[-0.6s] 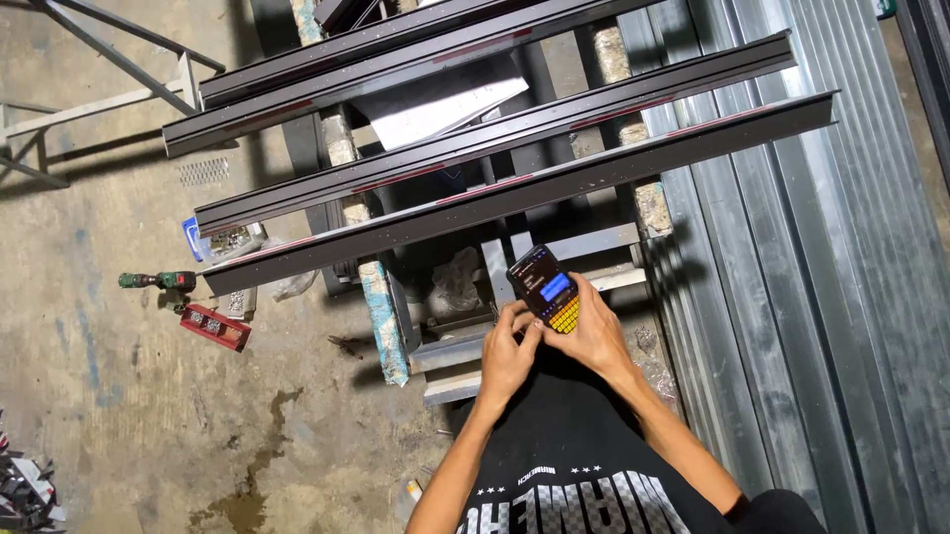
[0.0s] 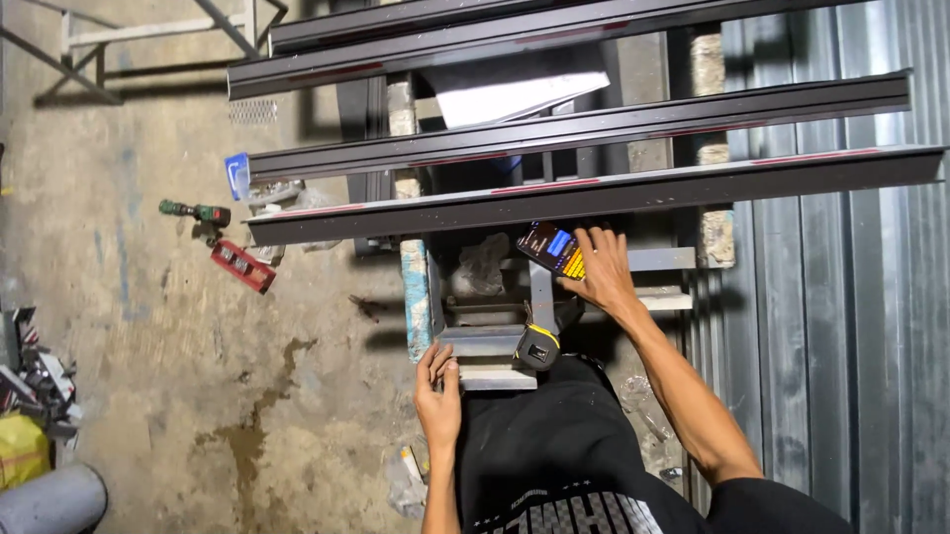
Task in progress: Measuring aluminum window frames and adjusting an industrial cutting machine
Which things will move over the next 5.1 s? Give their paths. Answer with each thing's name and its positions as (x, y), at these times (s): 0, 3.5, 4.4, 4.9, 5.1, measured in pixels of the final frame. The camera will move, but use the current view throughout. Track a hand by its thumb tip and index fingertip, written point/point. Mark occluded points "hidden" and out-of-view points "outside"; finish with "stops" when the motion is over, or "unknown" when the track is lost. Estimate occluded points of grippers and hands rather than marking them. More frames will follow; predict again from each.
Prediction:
right hand: (561, 282)/(580, 228) outside/(5, 417) (177, 383)/(177, 394) (240, 352)/(237, 360) (351, 332)/(357, 328)

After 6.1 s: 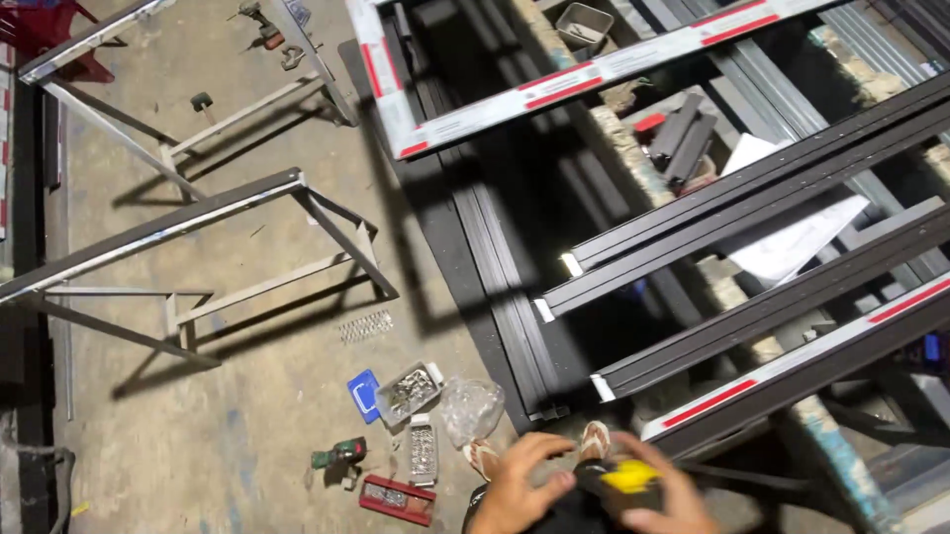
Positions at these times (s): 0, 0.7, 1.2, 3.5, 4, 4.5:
yellow and black tape measure: (623, 484) (376, 425) (380, 223) hidden (342, 176) (338, 180)
left hand: (566, 472)/(568, 446) (383, 414)/(372, 411) (352, 195)/(358, 185) (566, 80)/(564, 89) (554, 88)/(547, 95) (558, 100)/(552, 103)
right hand: (636, 515)/(625, 441) (365, 433)/(348, 374) (362, 205)/(370, 201) unknown

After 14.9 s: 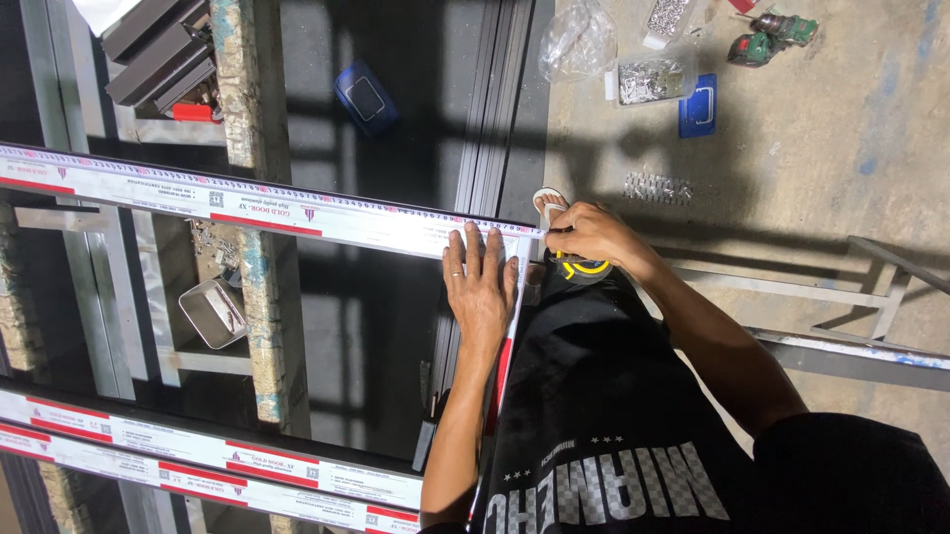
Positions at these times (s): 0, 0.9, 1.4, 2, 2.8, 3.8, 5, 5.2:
yellow and black tape measure: (583, 267) (584, 265) (585, 264) (632, 179) (665, 3) (621, 209) (593, 272) (592, 271)
left hand: (514, 257)/(495, 230) (514, 257)/(496, 231) (483, 262)/(460, 238) (326, 135)/(333, 119) (500, 66)/(508, 50) (442, 274)/(439, 257) (425, 322)/(426, 299) (429, 323)/(427, 302)
right hand: (541, 242)/(551, 251) (542, 241)/(549, 250) (544, 246)/(553, 251) (587, 171)/(600, 185) (616, 8)/(637, 24) (581, 201)/(594, 213) (557, 260)/(566, 268) (556, 255)/(566, 266)

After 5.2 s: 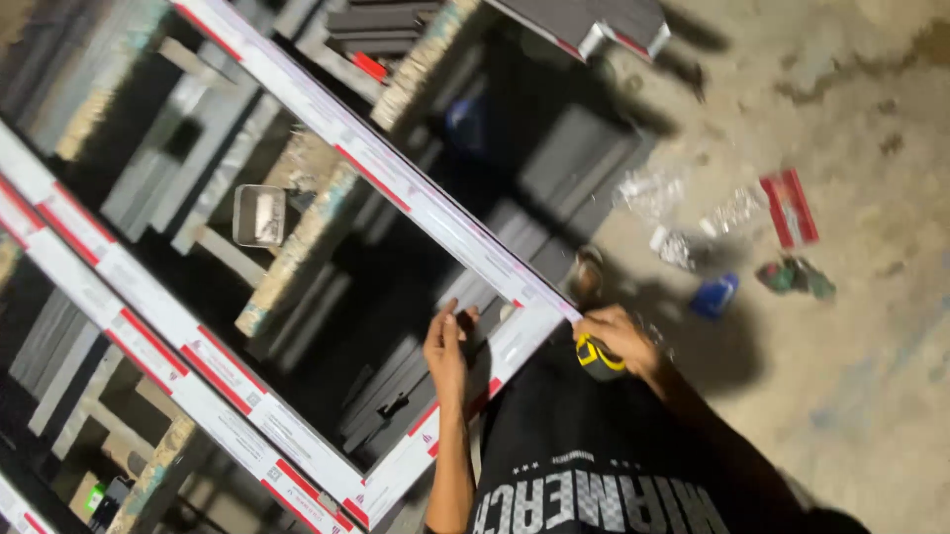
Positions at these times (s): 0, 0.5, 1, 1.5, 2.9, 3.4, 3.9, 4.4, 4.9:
left hand: (451, 316)/(457, 300) (516, 334)/(514, 320) (557, 331)/(559, 314) (552, 327)/(565, 308) (571, 314)/(570, 296) (575, 312)/(577, 282) (569, 343)/(576, 323) (568, 353)/(571, 314) (569, 354)/(576, 318)

